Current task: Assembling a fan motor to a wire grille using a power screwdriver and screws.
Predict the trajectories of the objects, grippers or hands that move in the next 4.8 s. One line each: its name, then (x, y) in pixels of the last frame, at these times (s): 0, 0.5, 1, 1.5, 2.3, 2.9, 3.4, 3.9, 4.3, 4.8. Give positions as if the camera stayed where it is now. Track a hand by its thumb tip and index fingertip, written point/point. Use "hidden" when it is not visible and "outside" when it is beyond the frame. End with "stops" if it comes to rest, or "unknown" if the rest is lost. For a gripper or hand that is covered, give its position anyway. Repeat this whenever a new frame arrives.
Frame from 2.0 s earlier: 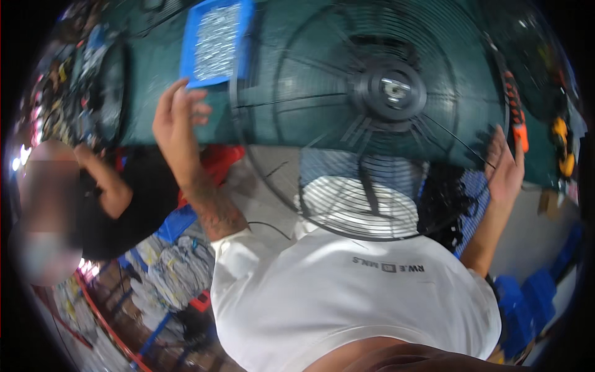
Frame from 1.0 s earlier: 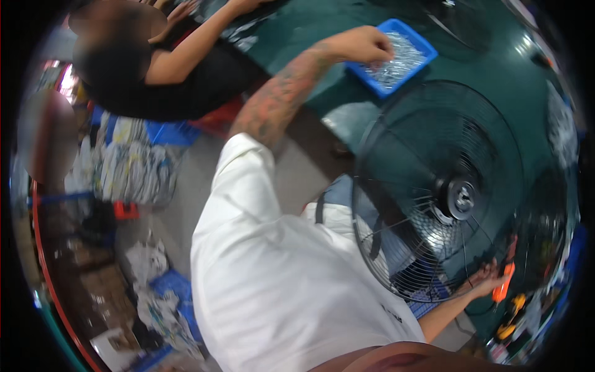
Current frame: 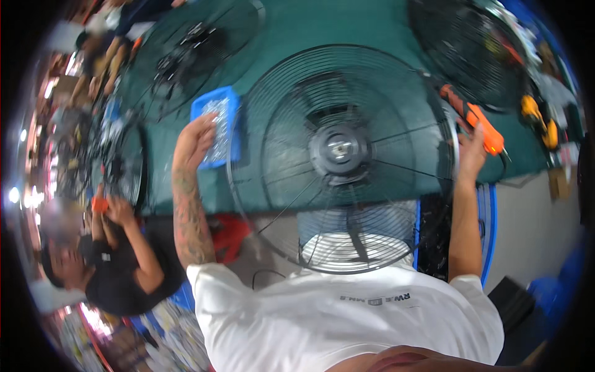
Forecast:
orange and black power screwdriver: (472, 119) (491, 131) (529, 189) (514, 187) (494, 179) (400, 83) (380, 56) (370, 59) (326, 75) (318, 86)
small silver screw: hidden hidden hidden (393, 185) (378, 191) (374, 119) hidden hidden hidden hidden
left hand: (208, 120)/(216, 117) (193, 115)/(200, 129) (250, 103)/(248, 123) (392, 193)/(397, 180) (378, 198)/(383, 184) (201, 168)/(208, 159) (229, 177)/(235, 172) (231, 169)/(237, 164) (238, 171)/(242, 164) (233, 168)/(238, 160)
right hand: (481, 125)/(472, 115) (510, 152)/(492, 134) (553, 194)/(537, 157) (565, 224)/(557, 150) (550, 231)/(536, 138) (400, 19)/(394, 5) (356, 34)/(358, 28) (336, 66)/(346, 58) (332, 86)/(334, 60) (359, 71)/(330, 51)

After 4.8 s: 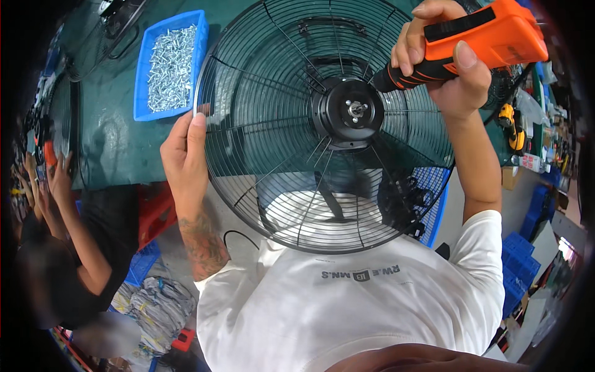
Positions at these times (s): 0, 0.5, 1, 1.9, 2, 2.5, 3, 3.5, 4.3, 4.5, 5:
black wire fan grille: (333, 121) (334, 134) (334, 134) (326, 125) (326, 123) (325, 124) (334, 115) stops
orange and black power screwdriver: (456, 51) (508, 148) (475, 201) (381, 51) (378, 48) (355, 48) (349, 60) (467, 85) (469, 231) (454, 224) (404, 144)
small silver screw: hidden (295, 142) (345, 162) (325, 88) stops
small silver screw: hidden hidden hidden hidden hidden hidden (159, 154) (282, 137) (332, 146) (329, 164) (329, 136)
left hand: (198, 119)/(203, 108) (291, 165)/(295, 155) (346, 191)/(349, 185) (215, 135)/(206, 115) (215, 135)/(207, 115) (209, 131)/(203, 109) (161, 157)/(169, 130) (286, 167)/(298, 163) (339, 183)/(340, 167) (308, 185)/(266, 127) (153, 190)/(150, 174)
right hand: (477, 56)/(421, 5) (578, 201)/(575, 135) (540, 241)/(545, 199) outside outside outside (360, 5)/outside unknown

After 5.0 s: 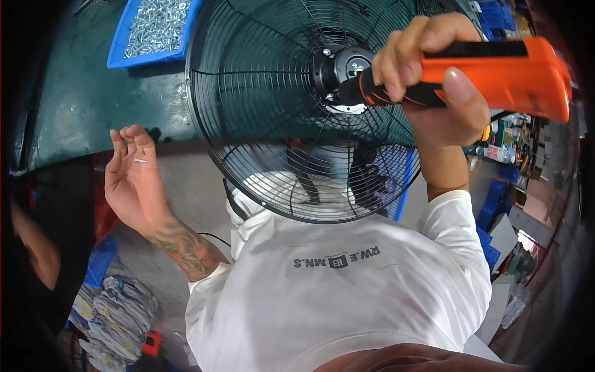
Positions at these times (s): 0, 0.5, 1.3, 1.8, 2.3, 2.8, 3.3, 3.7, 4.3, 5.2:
black wire fan grille: (321, 84) (321, 84) (321, 84) (321, 84) (321, 84) (315, 88) (310, 97) (311, 97) (312, 90) (293, 93)
orange and black power screwdriver: (456, 79) (449, 88) (510, 147) (488, 178) (483, 172) (486, 111) (479, 102) (477, 105) (475, 107) (450, 45)
small silver screw: (140, 161) (132, 134) (297, 93) (349, 149) (342, 151) (385, 102) (385, 99) (384, 100) (374, 104) (392, 113)
left hand: (115, 156)/(113, 137) (124, 140)/(108, 105) (336, 113)/(348, 75) (382, 165)/(414, 135) (371, 164)/(412, 119) (207, 49)/(168, 21) (212, 48)/(189, 28) (207, 50)/(188, 31) (199, 60)/(193, 29) (189, 46)/(192, 5)
right hand: (464, 92)/(425, 35) (460, 113)/(422, 64) (554, 214)/(570, 173) (529, 219)/(539, 189) (526, 208)/(534, 175) (508, 122)/(494, 83) (512, 131)/(496, 76) (503, 144)/(486, 88) (486, 126)/(458, 79) (474, 37)/(466, 34)

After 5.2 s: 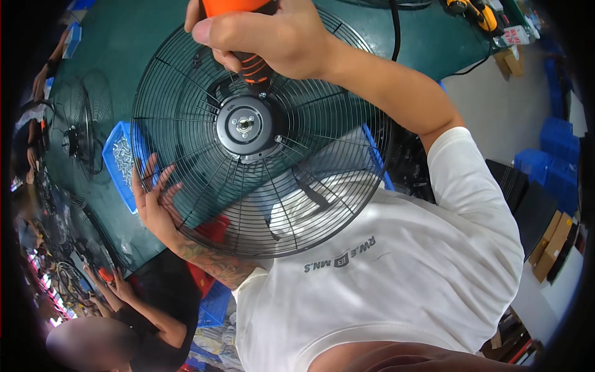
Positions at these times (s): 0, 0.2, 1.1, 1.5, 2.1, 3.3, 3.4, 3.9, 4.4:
black wire fan grille: (260, 130) (258, 131) (260, 130) (265, 124) (114, 61) (84, 88) (82, 145) stops
black fan motor with bracket: (248, 125) (248, 125) (248, 125) (254, 122) (91, 67) (77, 100) (77, 140) stops
orange and black power screwdriver: (242, 28) (235, 22) (159, 40) (236, 2) (465, 55) (396, 16) stops
left hand: (154, 186)/(137, 161) (153, 186)/(136, 161) (157, 186)/(140, 159) (167, 189)/(172, 157) (85, 180)/(83, 160) (73, 126)/(52, 145) (126, 103)/(91, 96) (358, 121)/(365, 81) (357, 119)/(366, 83)
right hand: (194, 30)/(200, 29) (207, 29)/(207, 29) (178, 101)/(174, 66) (180, 80)/(166, 60) (489, 41)/(468, 20) (467, 52)/(453, 50) (485, 84)/(475, 80) (436, 195)/(430, 209) (438, 197)/(438, 206)

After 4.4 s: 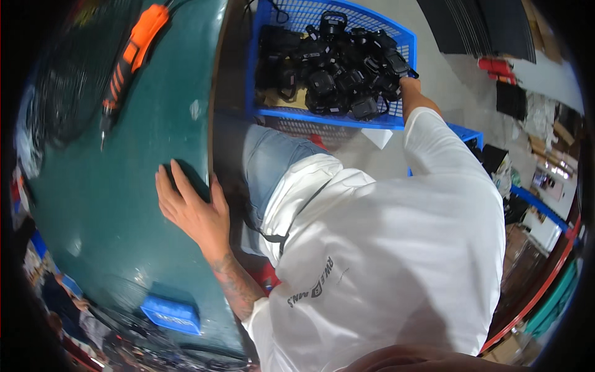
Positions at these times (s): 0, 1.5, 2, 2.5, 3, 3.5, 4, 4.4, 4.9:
black fan motor with bracket: hidden (183, 276) (179, 273) (179, 275) (179, 273) (175, 278) (170, 269) (170, 267) (168, 279)
black wire fan grille: (65, 88) (65, 88) (65, 88) (65, 88) (65, 88) (65, 88) (65, 88) (72, 64) hidden
left hand: (211, 177)/(174, 161) (222, 251)/(177, 278) (213, 245)/(180, 278) (212, 247)/(181, 278) (210, 248)/(180, 278) (209, 250)/(179, 276) (205, 248)/(174, 276) (203, 245)/(173, 274) (195, 269)/(171, 287)
right hand: (400, 76)/(409, 82) (157, 264)/(150, 258) (205, 267)/(155, 268) (205, 273)/(158, 272) stops

